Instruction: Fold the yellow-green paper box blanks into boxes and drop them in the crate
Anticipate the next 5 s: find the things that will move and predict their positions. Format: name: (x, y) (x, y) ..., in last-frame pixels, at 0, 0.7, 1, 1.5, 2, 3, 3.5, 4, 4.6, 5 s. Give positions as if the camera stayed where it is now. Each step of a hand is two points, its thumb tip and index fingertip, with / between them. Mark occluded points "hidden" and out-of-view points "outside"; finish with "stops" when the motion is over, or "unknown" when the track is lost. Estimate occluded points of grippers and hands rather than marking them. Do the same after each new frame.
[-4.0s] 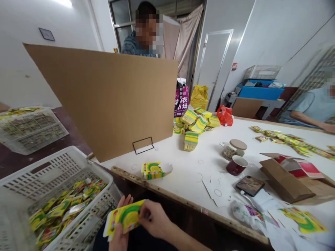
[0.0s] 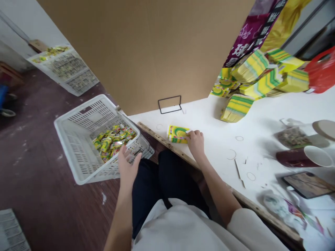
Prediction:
yellow-green paper box blank: (180, 134) (153, 154) (151, 158) (148, 159) (155, 158) (165, 167) (162, 166) (158, 162) (138, 148) hidden
left hand: (140, 153)/(125, 144) (153, 153)/(156, 148) (148, 153)/(157, 150) (143, 156)/(150, 151) (151, 157)/(152, 155) (169, 173)/(164, 159) (167, 170)/(160, 153) (164, 171)/(159, 154) (147, 153)/(127, 141) (143, 154)/(126, 144)
right hand: (186, 135)/(186, 136) (160, 165)/(163, 165) (163, 165)/(163, 168) (154, 172)/(163, 166) (157, 168)/(163, 161) (162, 162)/(159, 152) (163, 166)/(155, 155) (162, 166)/(155, 162) (169, 153)/(169, 144) (186, 137)/(188, 135)

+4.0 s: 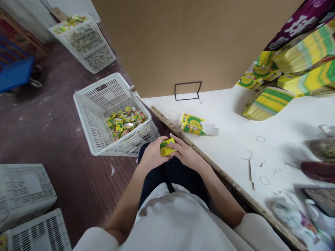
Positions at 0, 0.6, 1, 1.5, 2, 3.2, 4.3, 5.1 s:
yellow-green paper box blank: (167, 147) (149, 130) hidden hidden hidden hidden hidden hidden
yellow-green paper box blank: hidden (194, 124) (193, 123) (158, 144) (165, 145) (171, 148) hidden hidden
yellow-green paper box blank: hidden hidden hidden (193, 123) (193, 123) (193, 123) (193, 122) (161, 145)
left hand: (171, 157)/(168, 139) (157, 137)/(138, 122) (153, 137)/(137, 124) (152, 139)/(163, 135) (161, 141)/(161, 141) (171, 155)/(167, 137) (154, 137)/(138, 127) (161, 141)/(166, 140)
right hand: (171, 152)/(164, 147) (179, 140)/(180, 131) (199, 128)/(201, 126) (166, 153)/(171, 151) (171, 147)/(173, 149) (177, 148)/(169, 136) (199, 130)/(202, 127) (163, 159)/(169, 154)

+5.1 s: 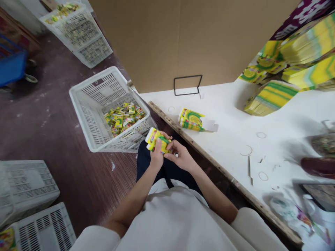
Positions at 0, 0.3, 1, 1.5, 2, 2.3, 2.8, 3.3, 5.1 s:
yellow-green paper box blank: (159, 142) (166, 139) (169, 146) (169, 147) (167, 144) (169, 143) hidden hidden hidden
yellow-green paper box blank: (193, 119) (193, 119) (193, 119) (193, 119) (193, 119) (193, 119) (193, 117) (186, 120) (134, 178)
left hand: (160, 137)/(165, 136) (161, 136)/(163, 135) (173, 155)/(169, 139) (173, 154)/(169, 136) (167, 153)/(167, 139) (170, 151)/(167, 138) (156, 136)/(139, 123) (174, 148)/(166, 134) (132, 173)/(140, 170)
right hand: (162, 156)/(168, 150) (167, 148)/(171, 143) (174, 142)/(184, 125) (170, 149)/(163, 135) (175, 147)/(169, 146) (172, 147)/(168, 136) (199, 123)/(202, 121) (193, 127)/(197, 126) (143, 188)/(147, 176)

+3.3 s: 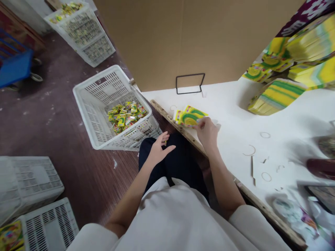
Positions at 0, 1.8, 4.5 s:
yellow-green paper box blank: (187, 119) (135, 175) (162, 170)
left hand: (175, 146)/(167, 132) (133, 171)/(141, 168) unknown
right hand: (194, 125)/(198, 124) (143, 186)/(147, 174) (164, 173)/(157, 155)

